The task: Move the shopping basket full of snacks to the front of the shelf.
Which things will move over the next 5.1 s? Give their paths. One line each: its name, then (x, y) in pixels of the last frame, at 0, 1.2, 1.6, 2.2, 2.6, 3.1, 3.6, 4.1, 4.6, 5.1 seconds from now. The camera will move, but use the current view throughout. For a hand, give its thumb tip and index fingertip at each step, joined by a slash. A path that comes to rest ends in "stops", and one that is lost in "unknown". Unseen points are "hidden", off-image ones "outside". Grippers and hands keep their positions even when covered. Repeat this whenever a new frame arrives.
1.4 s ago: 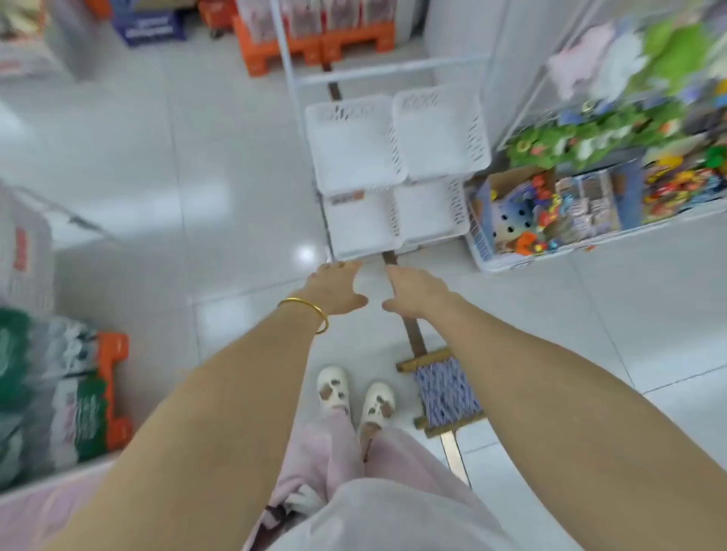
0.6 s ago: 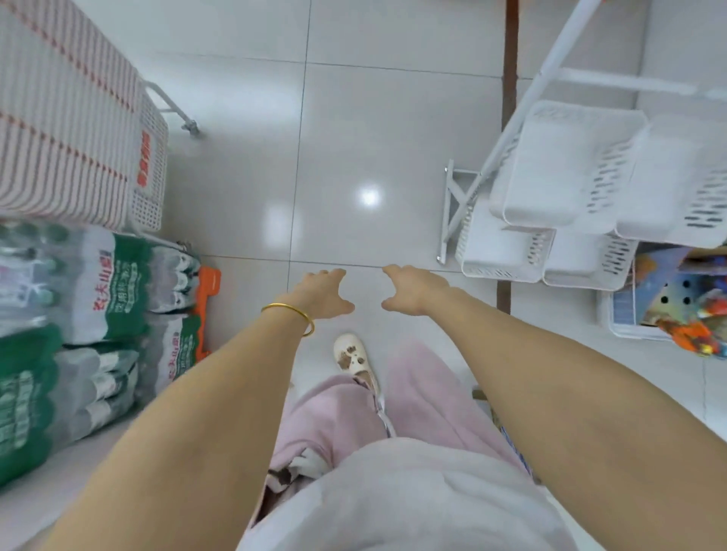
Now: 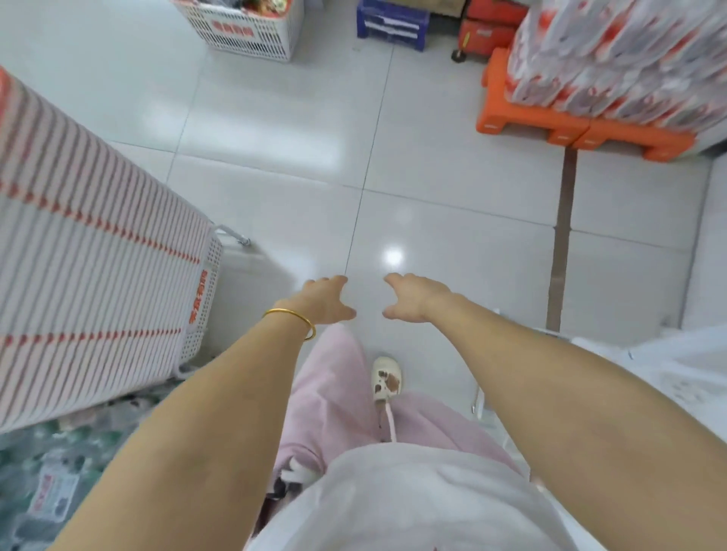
white shopping basket with orange handles: (241, 20) (241, 20) (241, 20) (259, 18) (247, 1) outside outside outside (279, 37) (320, 166)
clear bag of nuts: hidden hidden outside outside outside outside outside outside (296, 9) (333, 153)
left hand: (353, 310)/(343, 275) outside outside outside outside outside outside outside outside (327, 90)/(336, 80)
right hand: (384, 308)/(387, 278) outside outside outside outside outside outside outside outside (295, 129)/(283, 133)

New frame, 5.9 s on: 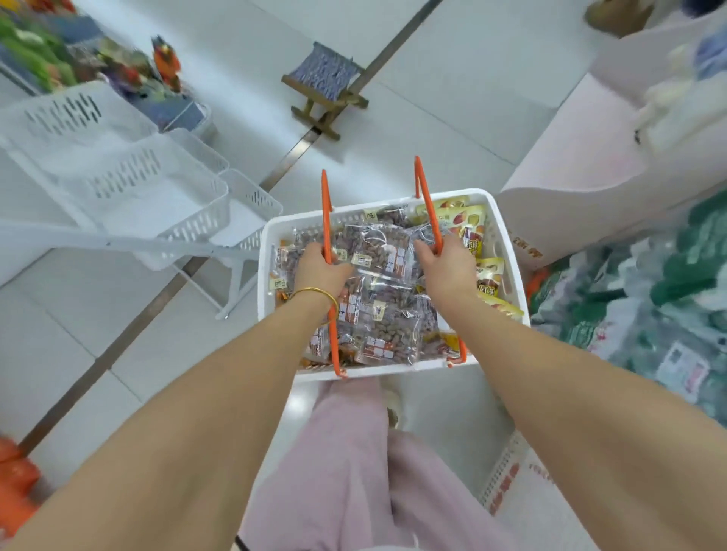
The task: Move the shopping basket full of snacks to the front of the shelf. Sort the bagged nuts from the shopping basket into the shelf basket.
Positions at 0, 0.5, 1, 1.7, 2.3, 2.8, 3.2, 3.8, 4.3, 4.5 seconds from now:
white shopping basket with orange handles: (391, 286) (379, 159) (314, 79) (253, 97) (264, 137) (276, 148) (277, 156) (285, 151) (278, 159) (278, 159)
clear bag of nuts: (381, 252) (361, 85) outside (210, 50) (230, 114) (247, 130) (254, 137) (260, 138) stops
left hand: (346, 266)/(334, 258) (331, 69)/(321, 59) outside (219, 14)/(212, 10) (245, 74)/(240, 70) (259, 95)/(256, 91) (274, 98)/(270, 97) (280, 110)/(279, 131) (244, 141)/(232, 150) (246, 152)/(236, 157)
right hand: (419, 236)/(430, 254) (392, 17)/(401, 31) outside outside (194, 38)/(201, 27) (211, 68)/(218, 60) (225, 72)/(230, 64) (224, 68)/(204, 61) (243, 131)/(231, 140) (252, 138)/(240, 147)

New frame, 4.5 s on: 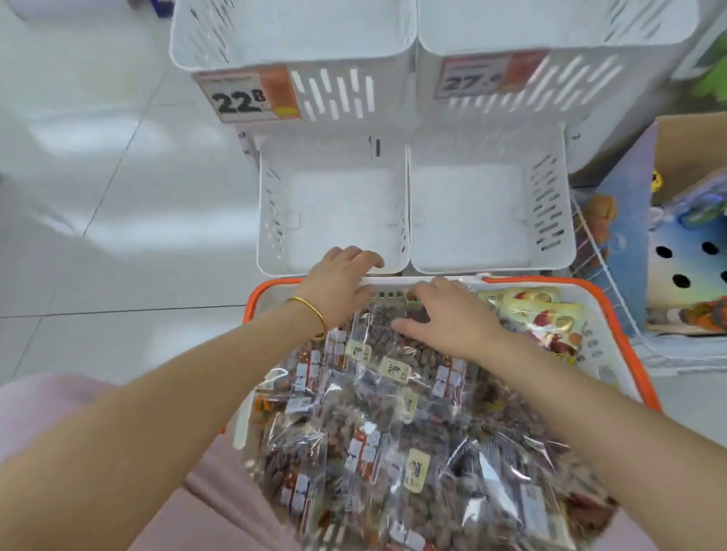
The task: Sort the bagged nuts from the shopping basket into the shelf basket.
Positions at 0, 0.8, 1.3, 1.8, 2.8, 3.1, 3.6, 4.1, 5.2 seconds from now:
clear bag of nuts: (427, 370) (430, 355) (397, 324) (368, 307) (305, 244) (294, 259) (300, 267) stops
clear bag of nuts: (381, 341) (379, 332) (352, 307) (341, 272) (303, 228) (297, 247) (300, 255) stops
left hand: (371, 281)/(381, 257) (385, 313)/(374, 302) (368, 284)/(368, 254) (352, 239)/(354, 246) (268, 255)/(258, 216) (257, 260)/(257, 220) (254, 267)/(261, 225) (261, 258)/(273, 232) (282, 314)/(287, 313)
right hand: (390, 317)/(412, 295) (399, 325)/(410, 302) (388, 297)/(408, 282) (371, 276)/(385, 265) (311, 248)/(307, 221) (308, 265)/(302, 241) (313, 251)/(303, 240) (327, 250)/(308, 242) (289, 341)/(311, 317)

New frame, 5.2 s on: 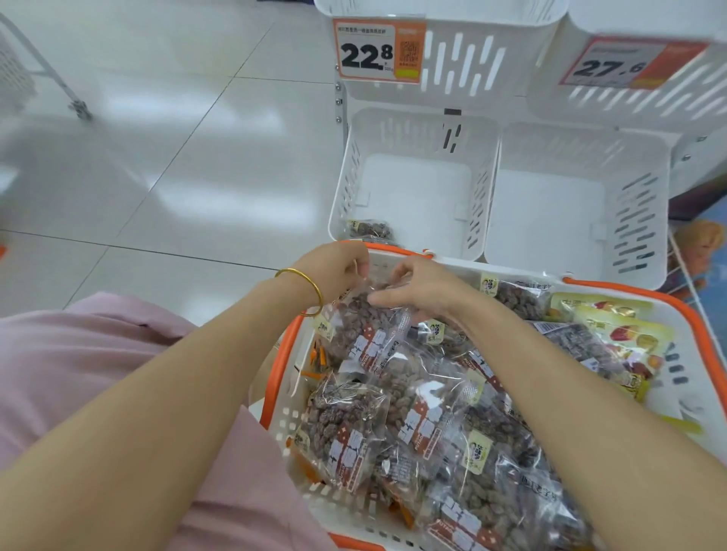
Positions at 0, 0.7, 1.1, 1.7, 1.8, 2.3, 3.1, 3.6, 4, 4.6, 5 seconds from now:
clear bag of nuts: (358, 329) (396, 241) (393, 196) (373, 213) stops
clear bag of nuts: (389, 318) (406, 194) (404, 167) (374, 203) (374, 209) (368, 208) (375, 205) stops
clear bag of nuts: hidden (415, 308) (415, 308) (415, 308) (415, 308) (415, 308) (415, 308) (414, 300) (424, 286) (430, 240) (412, 214)
clear bag of nuts: (445, 341) (445, 341) (445, 341) (445, 341) (445, 341) (445, 341) (445, 341) (464, 329) (464, 303) (478, 265) (443, 240)
left hand: (356, 276)/(363, 274) (395, 232)/(368, 198) (392, 184)/(373, 153) (341, 217)/(325, 186) (347, 219)/(328, 185) (359, 224)/(338, 189) (389, 288)/(392, 269) (405, 317)/(399, 289) (414, 276)/(416, 287) (441, 218)/(441, 222) (430, 251)/(419, 210)
right hand: (364, 300)/(384, 284) (428, 224)/(435, 196) (410, 188)/(413, 167) (389, 210)/(387, 196) (390, 222)/(383, 206) (383, 206)/(381, 203) (465, 303)/(467, 291) (456, 306)/(467, 301) (475, 282)/(486, 280) (480, 219)/(504, 216) (448, 205)/(460, 166)

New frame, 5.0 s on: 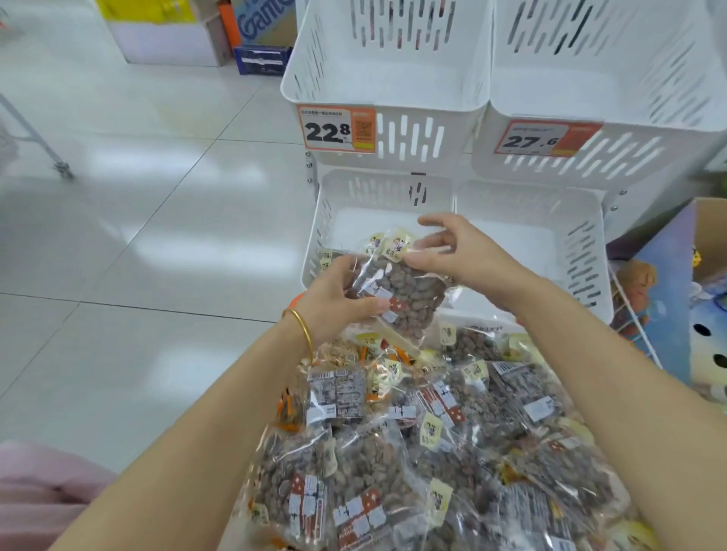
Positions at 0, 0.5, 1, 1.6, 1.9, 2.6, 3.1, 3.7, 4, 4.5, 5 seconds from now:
clear bag of nuts: (373, 267) (359, 224) (346, 242) (343, 244) (349, 244) stops
clear bag of nuts: (402, 290) (366, 216) (350, 231) stops
clear bag of nuts: (335, 396) (335, 396) (335, 396) (335, 396) (335, 396) (352, 395) (373, 382) (386, 355) (377, 339) (387, 319) (393, 307)
clear bag of nuts: (409, 398) (409, 398) (409, 398) (409, 398) (409, 398) (410, 378) (433, 353) (467, 358) (455, 357) (442, 349) (470, 323)
left hand: (390, 301)/(378, 263) (333, 260)/(311, 224) (335, 268)/(313, 235) (340, 269)/(320, 236) (326, 264)/(320, 242) (348, 424)/(351, 374) (381, 394)/(370, 353) (382, 358)/(387, 357) (355, 341)/(385, 331) (367, 322)/(390, 311) (376, 310)/(381, 303)
right hand: (402, 259)/(413, 224) (378, 221)/(376, 197) (357, 243)/(355, 226) (350, 246)/(348, 233) (373, 236)/(368, 221) (406, 363)/(416, 357) (446, 332)/(459, 347) (490, 317)/(490, 339) (457, 340)/(458, 332) (460, 341)/(460, 325) (490, 308)/(501, 313)

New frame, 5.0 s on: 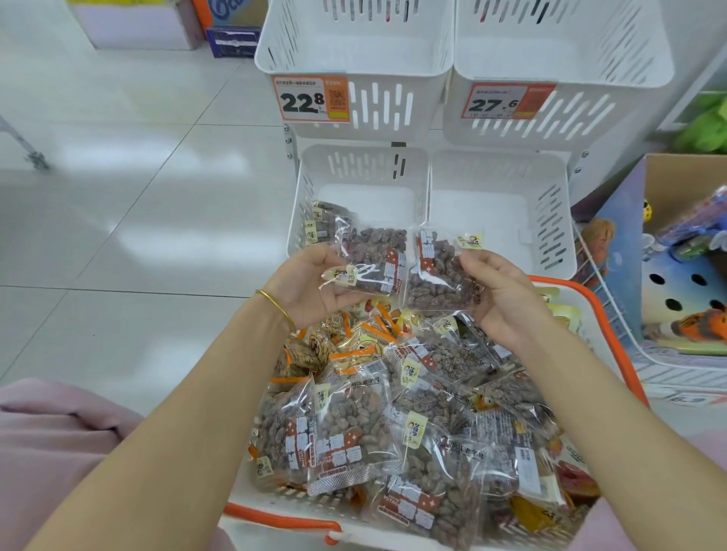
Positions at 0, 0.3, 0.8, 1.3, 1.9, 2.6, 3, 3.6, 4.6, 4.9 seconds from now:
clear bag of nuts: (370, 260) (375, 267) (372, 260) (358, 215) (330, 190) stops
clear bag of nuts: (441, 273) (422, 295) (401, 287) (376, 222) (334, 182) stops
clear bag of nuts: hidden hidden hidden hidden hidden hidden hidden (443, 299) (394, 278) (367, 264)
clear bag of nuts: hidden hidden hidden hidden hidden hidden (447, 343) (447, 343) (444, 343) (441, 306)
left hand: (355, 263)/(358, 255) (363, 261)/(361, 241) (384, 216)/(385, 249) (366, 218)/(361, 192) (324, 219)/(312, 189) (318, 220)/(312, 195) (331, 271)/(343, 254) (423, 311)/(417, 274) (389, 255)/(370, 246) (359, 219)/(336, 244)
right hand: (457, 256)/(466, 258) (433, 291)/(434, 277) (406, 266)/(416, 255) (377, 219)/(375, 188) (336, 185)/(337, 169) (335, 197)/(346, 169) (416, 290)/(407, 286) (447, 366)/(453, 316) (437, 361)/(433, 331) (444, 276)/(441, 275)

